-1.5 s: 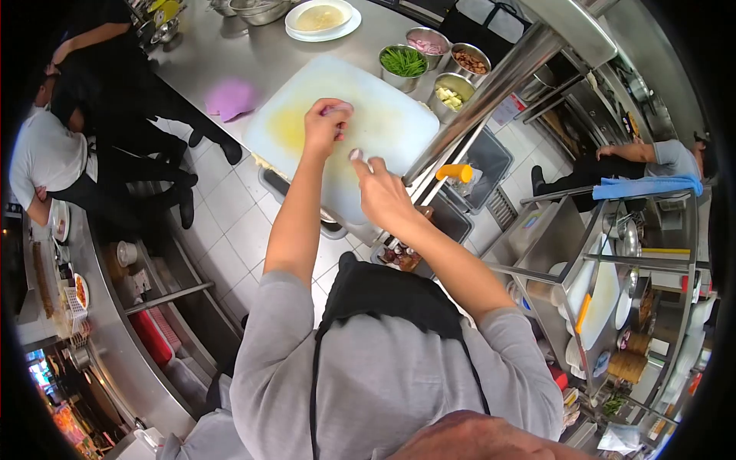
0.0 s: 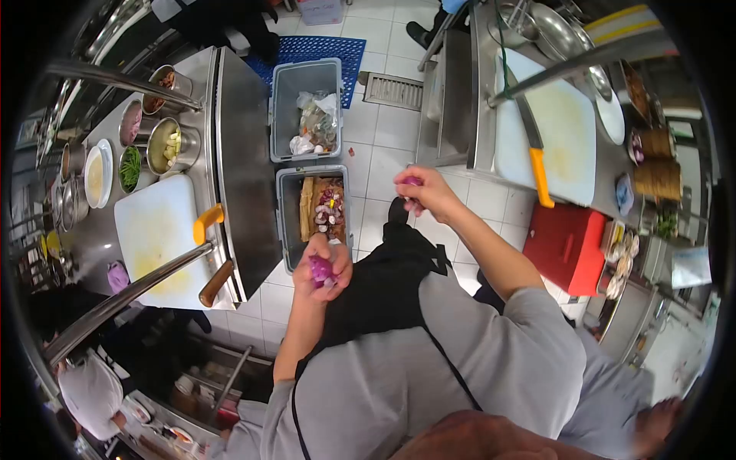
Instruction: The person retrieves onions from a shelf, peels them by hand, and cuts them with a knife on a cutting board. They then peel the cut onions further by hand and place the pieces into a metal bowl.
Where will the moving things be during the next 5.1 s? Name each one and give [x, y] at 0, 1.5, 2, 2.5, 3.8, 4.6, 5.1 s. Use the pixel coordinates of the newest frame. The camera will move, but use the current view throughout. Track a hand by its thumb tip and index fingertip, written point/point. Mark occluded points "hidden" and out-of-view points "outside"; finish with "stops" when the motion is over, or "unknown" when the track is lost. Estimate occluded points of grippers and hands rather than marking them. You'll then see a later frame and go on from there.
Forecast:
handful of peeled red onions: [322, 271] [356, 9] outside [274, 6] [194, 40] [138, 79] [103, 97]
peeled red onion piece: [412, 184] outside outside outside hidden [148, 14] [114, 53]
left hand: [303, 268]/[323, 254] [363, 1]/[362, 2] outside [264, 1]/[266, 4] [184, 40]/[188, 41] [129, 83]/[134, 80] [99, 99]/[101, 98]
right hand: [400, 187]/[397, 186] outside outside outside outside [144, 21]/[145, 24] [109, 59]/[112, 60]

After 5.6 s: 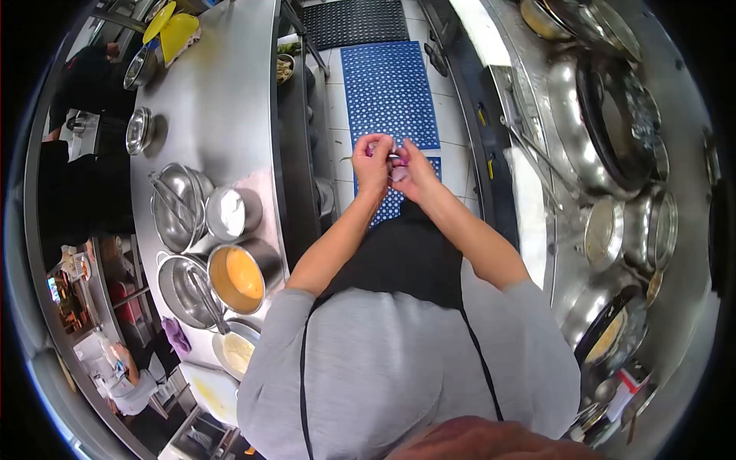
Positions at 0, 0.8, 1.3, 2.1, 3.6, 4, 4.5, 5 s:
handful of peeled red onions: [393, 163] outside outside outside [337, 8] [307, 37] [299, 53] [300, 40]
left hand: [388, 138]/[385, 138] outside outside outside [341, 11]/[329, 20] [309, 44]/[301, 46] [305, 60]/[294, 63] [304, 47]/[295, 49]
right hand: [405, 141]/[386, 146] outside outside outside [333, 7]/[327, 20] [308, 32]/[300, 43] [310, 10]/[311, 16] [283, 51]/[290, 54]

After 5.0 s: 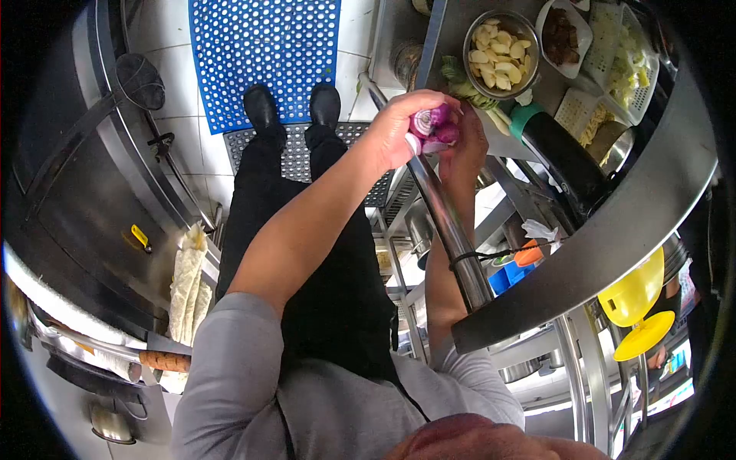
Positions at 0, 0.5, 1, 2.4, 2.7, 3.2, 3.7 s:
handful of peeled red onions: [432, 128] [485, 132] [396, 118] [276, 305] [286, 359] hidden [598, 374]
small metal bowl: [667, 254] [667, 254] [667, 254] [686, 280] hidden [605, 401] [611, 398]
left hand: [433, 96]/[453, 103] [493, 102]/[504, 111] [387, 76]/[425, 92] [187, 333]/[293, 318] [152, 459]/[320, 423] unknown
right hand: [475, 115]/[459, 103] [523, 140]/[498, 108] [431, 278]/[440, 262] [686, 307]/[687, 296] unknown

